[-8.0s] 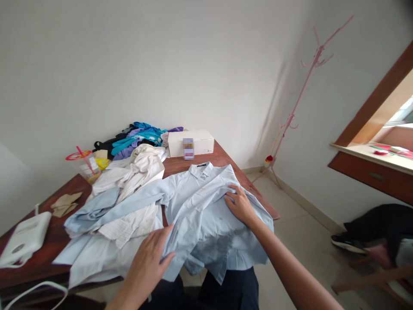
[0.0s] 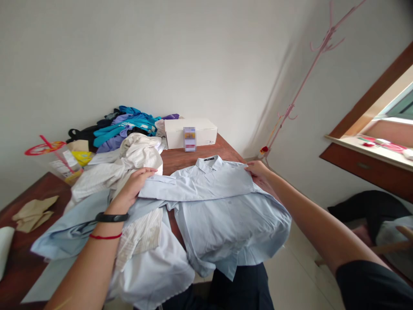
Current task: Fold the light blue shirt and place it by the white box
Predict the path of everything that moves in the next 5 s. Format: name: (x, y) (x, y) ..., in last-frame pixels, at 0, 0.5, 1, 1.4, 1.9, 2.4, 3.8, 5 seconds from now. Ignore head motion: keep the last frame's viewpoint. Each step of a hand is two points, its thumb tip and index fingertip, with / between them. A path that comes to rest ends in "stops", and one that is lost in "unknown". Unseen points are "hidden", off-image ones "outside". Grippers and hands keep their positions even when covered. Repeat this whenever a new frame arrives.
left hand: (156, 174)/(158, 173) (154, 177)/(156, 175) (157, 179)/(156, 177) (162, 184)/(157, 176) (161, 184)/(158, 178) (192, 201)/(197, 184) (198, 218)/(200, 196) (198, 218)/(201, 197)
right hand: (244, 168)/(244, 166) (248, 165)/(245, 162) (247, 164)/(247, 160) (228, 175)/(229, 167) (229, 175)/(230, 167) unknown

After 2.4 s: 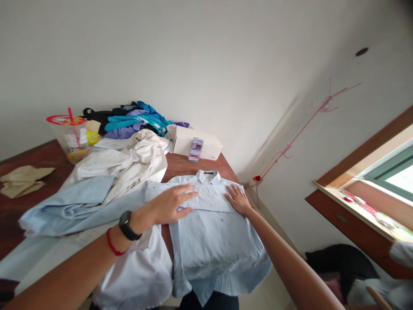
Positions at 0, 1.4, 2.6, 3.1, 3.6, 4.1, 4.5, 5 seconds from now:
left hand: (191, 209)/(199, 194) (190, 228)/(196, 207) stops

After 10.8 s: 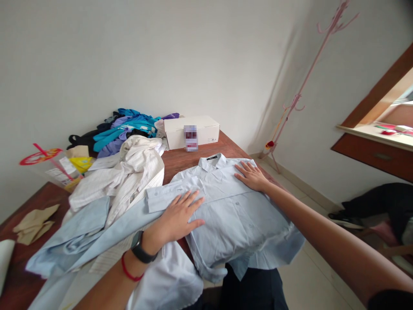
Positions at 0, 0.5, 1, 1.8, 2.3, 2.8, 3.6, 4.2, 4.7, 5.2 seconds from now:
light blue button-up shirt: (226, 205) (226, 205) (225, 205) (225, 206) (229, 209) (237, 212) (231, 212) (228, 211) (234, 212) (225, 209)
left hand: (203, 220)/(204, 199) (187, 207)/(184, 191) (180, 206)/(185, 191) (170, 201)/(180, 191) (151, 186)/(160, 183) (157, 175)/(167, 171) (231, 249)/(253, 264) (238, 199)/(231, 184) (257, 226)/(248, 199) (228, 265)/(229, 238)

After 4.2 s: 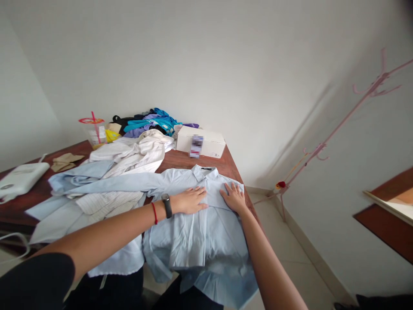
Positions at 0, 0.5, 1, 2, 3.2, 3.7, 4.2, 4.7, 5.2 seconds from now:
left hand: (208, 208)/(210, 194) (210, 236)/(216, 211) (162, 239)/(176, 224) (86, 193)/(87, 187) (206, 210)/(212, 204) (207, 205)/(211, 181) (206, 200)/(211, 200) (208, 222)/(207, 219) (208, 215)/(208, 180)

